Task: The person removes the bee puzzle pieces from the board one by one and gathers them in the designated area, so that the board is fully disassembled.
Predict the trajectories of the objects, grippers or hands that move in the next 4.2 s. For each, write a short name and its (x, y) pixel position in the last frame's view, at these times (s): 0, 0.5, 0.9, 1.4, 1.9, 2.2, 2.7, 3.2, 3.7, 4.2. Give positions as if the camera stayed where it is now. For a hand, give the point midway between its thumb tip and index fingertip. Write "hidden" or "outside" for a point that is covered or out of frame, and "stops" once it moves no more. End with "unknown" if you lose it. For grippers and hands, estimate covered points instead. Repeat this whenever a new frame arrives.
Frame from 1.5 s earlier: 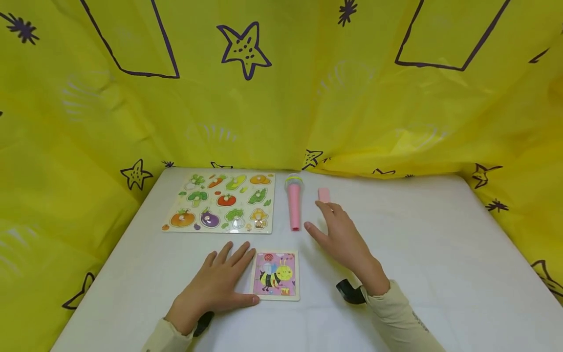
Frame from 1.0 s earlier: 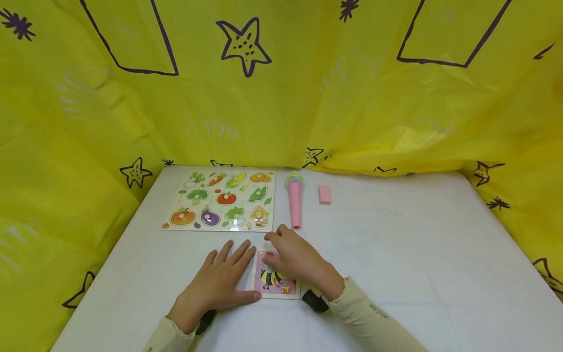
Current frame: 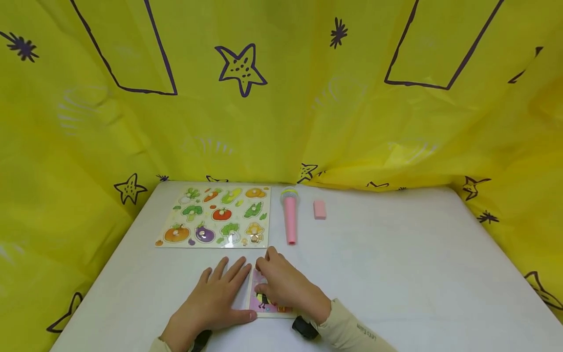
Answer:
pink corner jigsaw piece: (258, 276) (258, 276) (257, 276) (261, 273) (265, 270) (278, 261) (310, 240) (341, 228) (354, 225) (351, 230)
right hand: (261, 284) (261, 284) (259, 282) (259, 277) (263, 268) (281, 259) (314, 238) (347, 224) (360, 221) (360, 226)

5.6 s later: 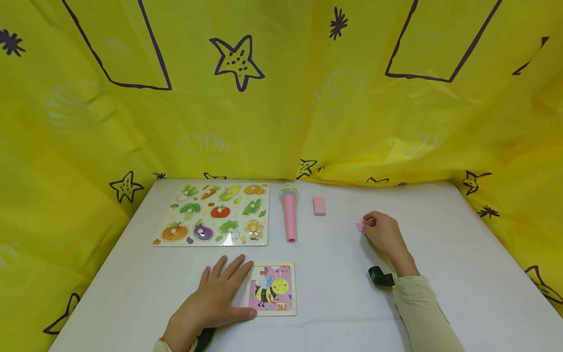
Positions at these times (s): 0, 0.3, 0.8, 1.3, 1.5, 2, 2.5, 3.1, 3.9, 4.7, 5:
pink jigsaw piece with red tab: (271, 272) (271, 272) (271, 272) (271, 272) (271, 272) (271, 272) (268, 274) (268, 275) (264, 273) (274, 265) (287, 253)
right hand: (369, 225) (370, 225) (350, 216) (299, 239) (286, 250) (271, 273) (269, 280) (269, 281) (266, 276) (272, 264) (288, 252)

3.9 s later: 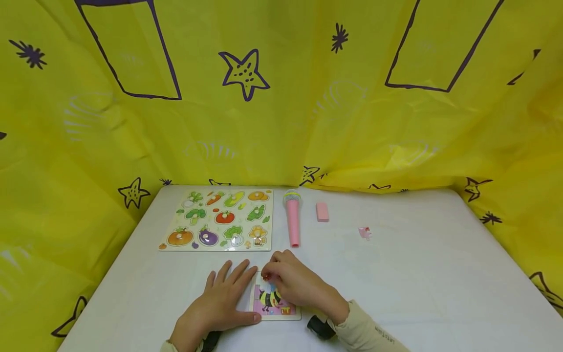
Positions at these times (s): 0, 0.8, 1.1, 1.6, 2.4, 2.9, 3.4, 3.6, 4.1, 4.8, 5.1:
pink jigsaw piece with red tab: (268, 277) (278, 269) (291, 257) (319, 233) (369, 213) (384, 217) (387, 227) stops
right hand: (271, 280) (276, 268) (292, 257) (323, 232) (375, 211) (392, 216) (394, 225) (394, 227) (394, 230) (394, 229) (388, 224)

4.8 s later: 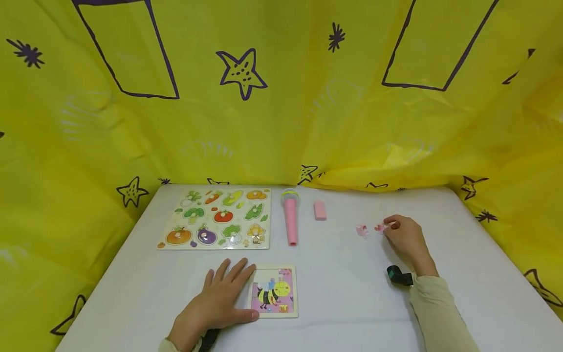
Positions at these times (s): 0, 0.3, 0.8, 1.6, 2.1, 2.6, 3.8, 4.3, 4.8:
pink jigsaw piece with yellow tab: (286, 276) (286, 276) (286, 276) (285, 278) (286, 279) (287, 278) (338, 225) (365, 214) (390, 211)
right hand: (391, 228) (385, 222) (325, 247) (286, 286) (286, 286) (286, 278) (340, 224) (370, 211) (397, 209)

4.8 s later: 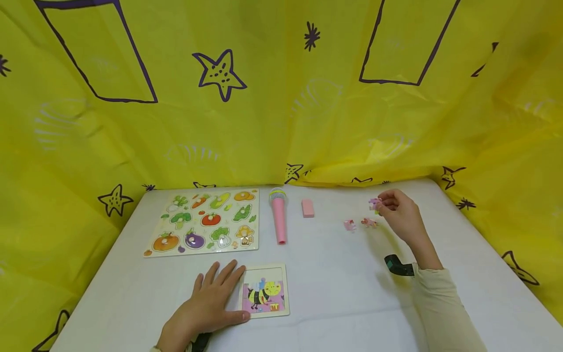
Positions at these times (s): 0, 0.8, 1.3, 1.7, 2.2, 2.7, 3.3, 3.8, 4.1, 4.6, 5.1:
pink jigsaw piece with yellow tab: (375, 204) (391, 214) (387, 220) (387, 221) (388, 220) (388, 220) (389, 222) stops
right hand: (382, 202) (398, 210) (394, 217) (396, 220) (398, 220) (399, 220) (363, 207) (312, 228) (294, 244) (266, 265) (253, 287)

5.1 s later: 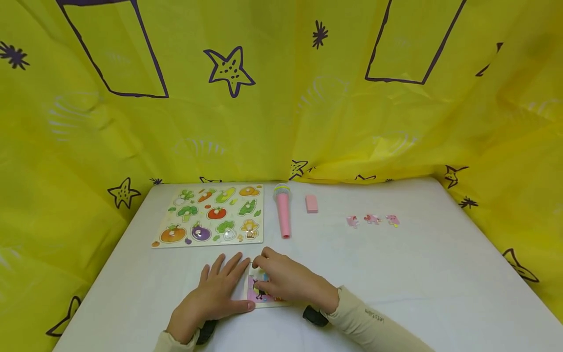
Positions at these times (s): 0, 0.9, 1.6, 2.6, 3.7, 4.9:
pink jigsaw piece with bee stripes: (254, 281) (255, 280) (255, 279) (254, 276) (292, 255) (358, 223)
right hand: (258, 279) (256, 289) (256, 287) (253, 282) (296, 256) (368, 221)

